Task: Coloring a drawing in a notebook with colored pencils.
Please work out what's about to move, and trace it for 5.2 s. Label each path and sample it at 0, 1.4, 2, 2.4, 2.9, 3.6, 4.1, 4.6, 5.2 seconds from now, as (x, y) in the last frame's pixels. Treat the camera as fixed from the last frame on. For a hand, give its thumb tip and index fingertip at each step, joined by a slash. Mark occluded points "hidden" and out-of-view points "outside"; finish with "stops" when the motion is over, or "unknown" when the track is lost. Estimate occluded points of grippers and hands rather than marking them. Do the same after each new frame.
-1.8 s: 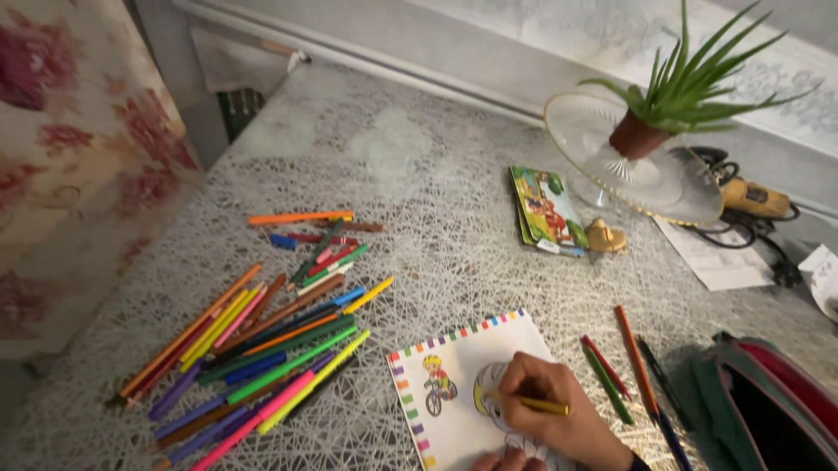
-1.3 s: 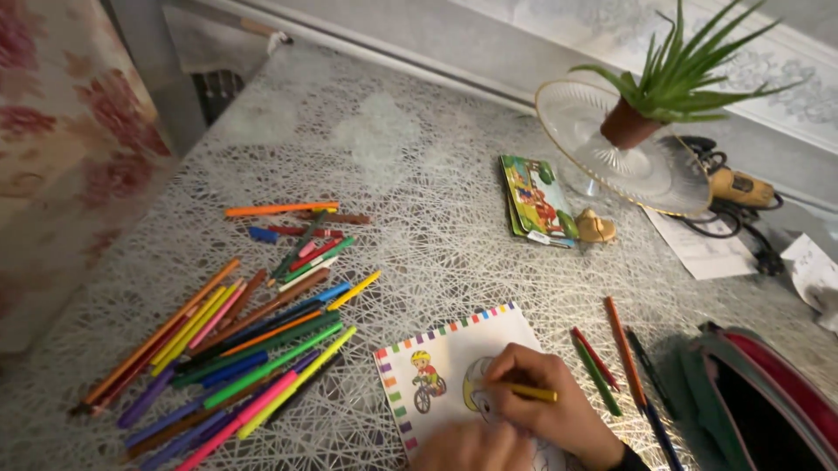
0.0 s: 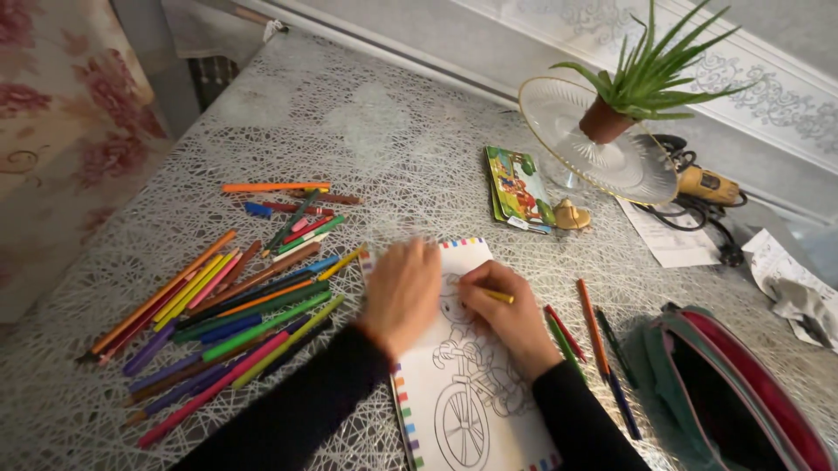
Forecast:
yellow colored pencil: (488, 292) (479, 274) (467, 279) (469, 277) (468, 278) (464, 281) (464, 282) (469, 288) (475, 295)
coloring notebook: (466, 364) (446, 352) stops
left hand: (425, 271)/(421, 257) (449, 327)/(414, 259) stops
right hand: (466, 289)/(466, 286) (462, 282)/(457, 280) (452, 288)/(448, 286) (454, 285)/(450, 283) (452, 286)/(449, 281) (447, 290)/(443, 287) (447, 291)/(443, 286) (479, 270)/(474, 260) (453, 294)/(451, 291)

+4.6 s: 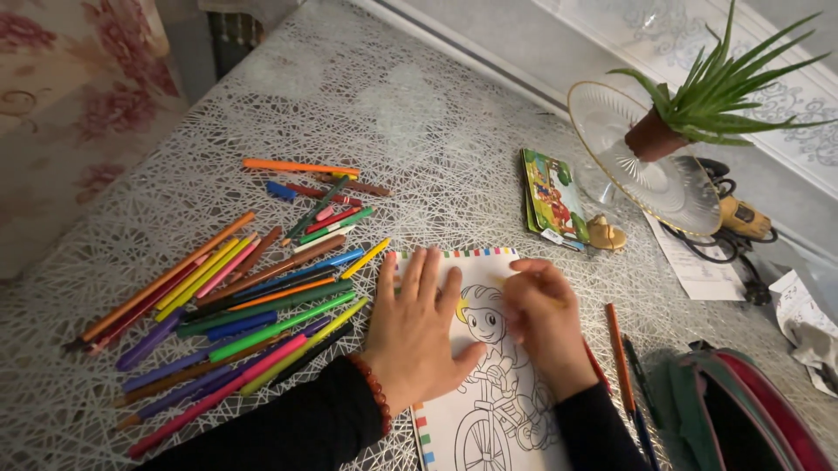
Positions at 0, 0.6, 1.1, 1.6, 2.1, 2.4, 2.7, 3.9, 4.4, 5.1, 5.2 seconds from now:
right hand: (516, 287)/(511, 274) (484, 308)/(481, 304) (483, 310)/(482, 306) (486, 308)/(485, 302) (490, 313)/(494, 305) (490, 309)/(494, 306) (489, 310)/(495, 308) (488, 307)/(494, 304) (488, 317)/(494, 313) (488, 308)/(496, 306) (488, 306)/(495, 305)

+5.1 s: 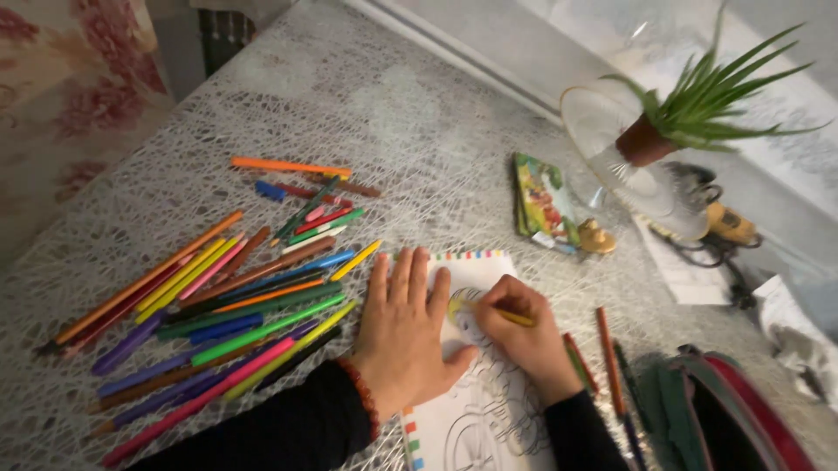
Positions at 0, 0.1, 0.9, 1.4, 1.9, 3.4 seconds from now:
yellow colored pencil: (505, 314) (502, 311) (513, 300) stops
right hand: (480, 310)/(487, 308) (479, 307)/(487, 306) (487, 294)/(486, 292) stops

